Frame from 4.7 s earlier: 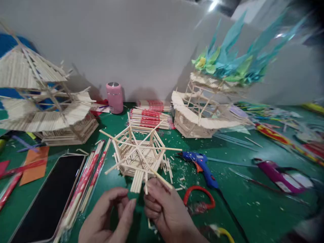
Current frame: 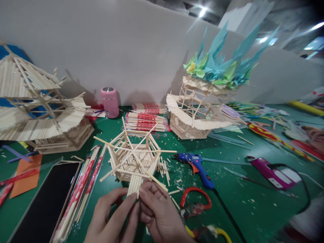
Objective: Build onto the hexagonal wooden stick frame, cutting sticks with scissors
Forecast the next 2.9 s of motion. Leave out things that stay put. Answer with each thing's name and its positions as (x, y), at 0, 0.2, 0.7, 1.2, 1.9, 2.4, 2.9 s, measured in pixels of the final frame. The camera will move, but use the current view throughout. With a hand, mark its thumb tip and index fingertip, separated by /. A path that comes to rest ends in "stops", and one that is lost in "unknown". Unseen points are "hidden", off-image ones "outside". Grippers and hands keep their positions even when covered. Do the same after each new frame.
right hand: (142, 187)/(142, 191) (142, 189)/(143, 193) (141, 189)/(142, 193) (144, 187)/(143, 191) (144, 187)/(143, 193) (178, 199)/(175, 212) (180, 214)/(174, 228)

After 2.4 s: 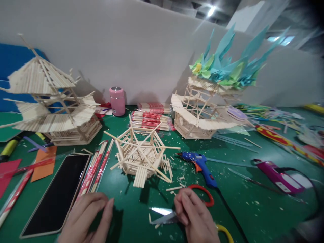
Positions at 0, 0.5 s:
right hand: (181, 192)/(177, 205) (182, 205)/(176, 219)

